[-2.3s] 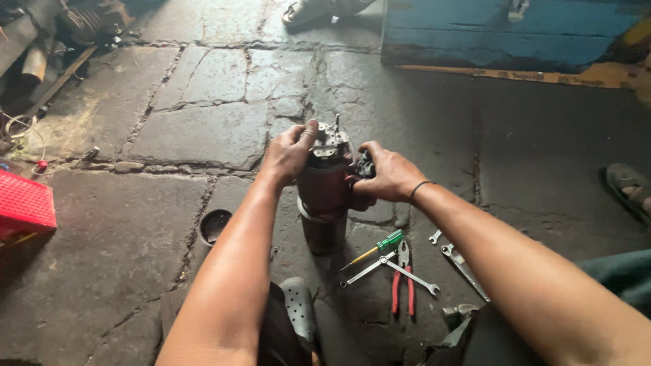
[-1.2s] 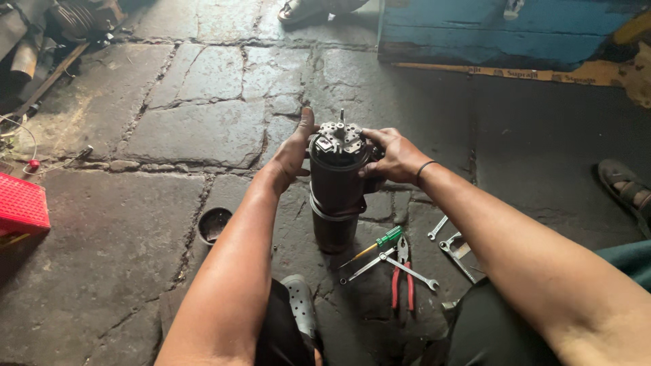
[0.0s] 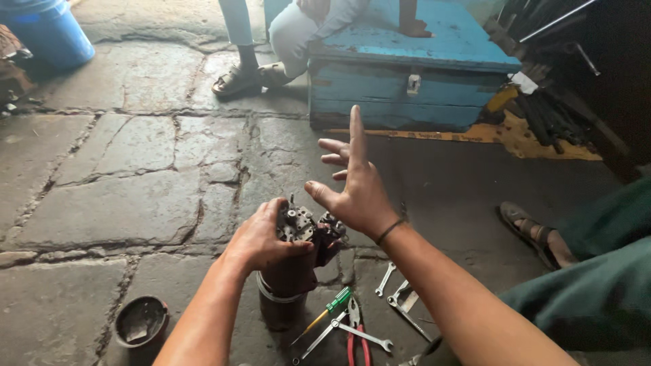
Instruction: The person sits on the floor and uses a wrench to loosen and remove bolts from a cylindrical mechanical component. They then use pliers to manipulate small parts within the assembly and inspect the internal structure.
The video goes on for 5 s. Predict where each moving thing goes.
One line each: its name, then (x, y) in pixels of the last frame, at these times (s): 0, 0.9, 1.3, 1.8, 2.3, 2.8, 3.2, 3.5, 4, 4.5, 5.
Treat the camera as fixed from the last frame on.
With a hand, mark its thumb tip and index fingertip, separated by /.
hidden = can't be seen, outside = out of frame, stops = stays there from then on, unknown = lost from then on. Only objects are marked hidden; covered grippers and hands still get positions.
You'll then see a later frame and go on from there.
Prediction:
red cylindrical starter motor: (293, 254) (292, 246) (288, 249) (261, 253) (264, 254) (261, 255) (257, 253) (257, 253) (261, 253) (262, 267) (257, 257)
left hand: (308, 251)/(279, 198) (304, 249)/(275, 198) (296, 254)/(282, 197) (236, 249)/(250, 204) (240, 247)/(238, 207) (228, 207)/(231, 229) (228, 203)/(229, 222) (221, 202)/(232, 230) (229, 206)/(236, 228) (256, 205)/(235, 209) (284, 241)/(219, 218)
right hand: (307, 187)/(360, 110) (309, 247)/(305, 196) (318, 250)/(313, 204) (292, 291)/(301, 255) (331, 268)/(338, 243) (323, 269)/(326, 246) (320, 263)/(324, 240) (317, 260)/(322, 239) (291, 231)/(278, 220) (330, 224)/(313, 217) (320, 234)/(317, 228)

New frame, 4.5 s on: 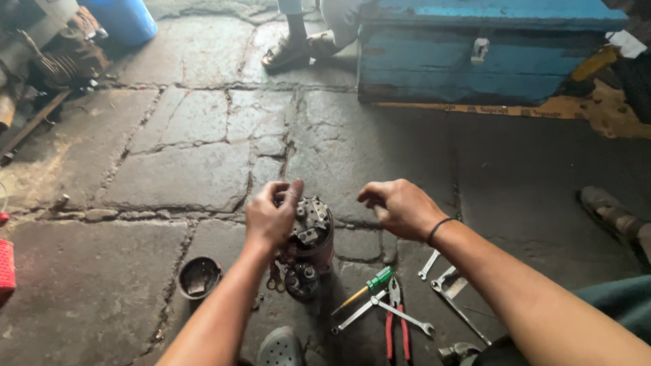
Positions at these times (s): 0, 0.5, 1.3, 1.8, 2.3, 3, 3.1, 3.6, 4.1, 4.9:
red cylindrical starter motor: (307, 244) (303, 235) (314, 226) (314, 228) (315, 229) (321, 228) (321, 226) (320, 225) (317, 226) (314, 224)
left hand: (303, 183)/(282, 186) (329, 221)/(267, 195) (340, 234)/(283, 175) (340, 229)/(289, 181) (342, 228)/(295, 181) (345, 227)/(303, 188) (344, 226)/(302, 187) (335, 251)/(292, 173) (322, 257)/(297, 184) (310, 248)/(294, 189)
right hand: (377, 206)/(359, 198) (365, 215)/(363, 209) (363, 221)/(363, 212) (358, 227)/(358, 216) (358, 233)/(356, 224) (348, 217)/(348, 194) (350, 216)/(347, 190) (345, 233)/(336, 182) (327, 244)/(311, 182) (327, 235)/(307, 177)

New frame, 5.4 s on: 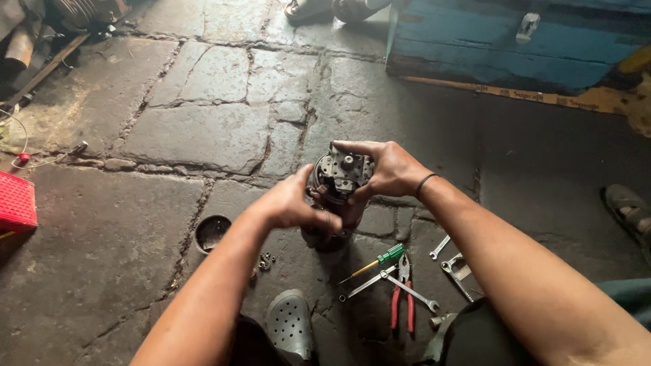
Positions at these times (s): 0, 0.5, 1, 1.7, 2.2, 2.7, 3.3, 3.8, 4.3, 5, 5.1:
red cylindrical starter motor: (341, 191) (343, 194) (334, 203) (345, 208) (346, 209) (339, 191) (338, 184) (336, 185) (337, 186) (328, 184) (330, 190)
left hand: (339, 224)/(306, 163) (338, 231)/(308, 170) (309, 227)/(310, 171) (328, 237)/(316, 178) (323, 233)/(324, 176) (316, 195)/(318, 152) (313, 191)/(311, 147) (312, 189)/(311, 148) (311, 188)/(313, 148) (299, 193)/(306, 149) (301, 198)/(308, 154)
right hand: (355, 202)/(333, 144) (354, 208)/(342, 147) (334, 216)/(351, 154) (348, 223)/(351, 160) (341, 225)/(353, 152) (334, 182)/(344, 121) (352, 196)/(351, 128) (352, 193)/(351, 129) (352, 194)/(355, 130) (391, 204)/(390, 179) (411, 212)/(412, 192)

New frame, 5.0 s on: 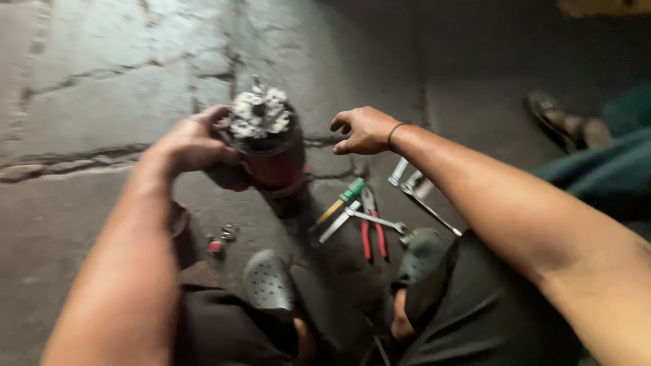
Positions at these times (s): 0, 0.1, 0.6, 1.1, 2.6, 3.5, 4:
red cylindrical starter motor: (267, 144) (269, 150) (269, 157) (271, 148) (271, 158) stops
red-handled pliers: (372, 221) (372, 221) (372, 221) (368, 212) (338, 203) (334, 194) (332, 197)
left hand: (236, 161)/(234, 111) (236, 167)/(236, 115) (245, 175)/(242, 126) (280, 154)/(246, 92) (282, 111)/(261, 102) stops
right hand: (337, 151)/(334, 124) (361, 154)/(359, 133) (370, 169)/(368, 150) (360, 228)/(372, 226) (381, 240)/(336, 190) (349, 195)/(345, 226) (353, 205)/(347, 225)

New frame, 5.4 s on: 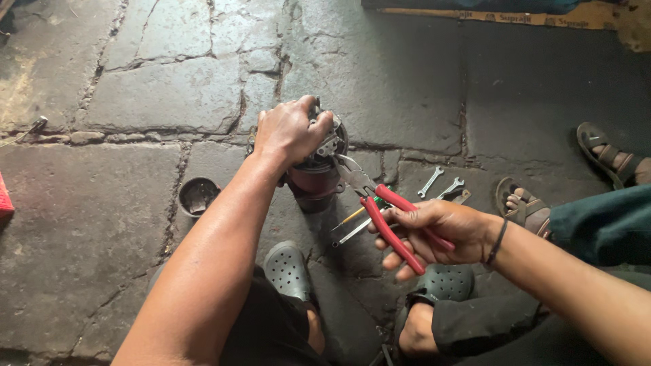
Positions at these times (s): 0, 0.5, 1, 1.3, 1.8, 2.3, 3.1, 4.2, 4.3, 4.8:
red cylindrical starter motor: (314, 163) (314, 163) (316, 162) (316, 162) (315, 160) (314, 161) (314, 151) (315, 145) (318, 145) (310, 142)
red-handled pliers: (382, 206) (383, 200) (388, 201) (387, 190) (392, 179) (397, 176) (401, 141) (399, 168) (398, 169) (383, 187)
left hand: (330, 115)/(311, 110) (329, 116)/(311, 104) (329, 114)/(312, 105) (329, 114)/(313, 103) (328, 111)/(312, 103) (327, 115)/(312, 105) (316, 161)/(277, 116) (312, 140)/(279, 95) (311, 133)/(282, 92) (301, 132)/(299, 85)
right hand: (399, 209)/(381, 225) (394, 199)/(385, 220) (403, 209)/(385, 218) (393, 216)/(386, 198) (422, 205)/(398, 165) (409, 204)/(400, 164) (410, 168)/(399, 133) (411, 177)/(391, 170) (412, 177)/(391, 171) (401, 189)/(378, 195)

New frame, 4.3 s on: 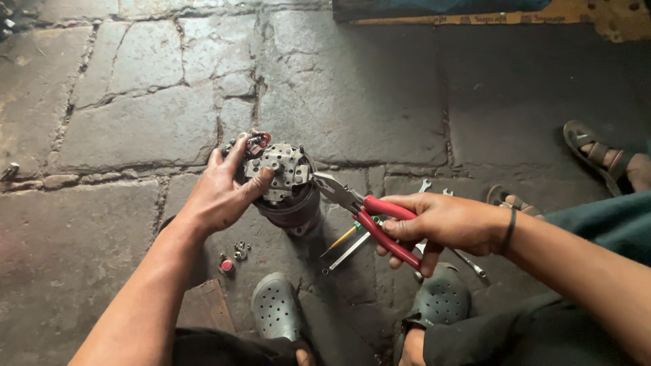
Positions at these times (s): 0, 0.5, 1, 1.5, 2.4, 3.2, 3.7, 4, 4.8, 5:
red-handled pliers: (367, 211) (354, 230) (345, 225) (361, 241) (347, 238) (342, 251) (341, 241) (344, 241) (356, 243) (353, 235)
left hand: (274, 177)/(244, 133) (262, 178)/(260, 126) (241, 152)/(246, 135) (239, 146)/(252, 135) (241, 146)/(251, 133) stops
right hand: (380, 223)/(361, 212) (372, 233)/(351, 238) (359, 225)/(349, 255) (380, 252)/(355, 251) (356, 241)/(341, 272) (354, 263)/(333, 277) (352, 247)/(329, 268) (356, 244)/(333, 269) (362, 253)/(353, 266) (365, 243)/(346, 253)

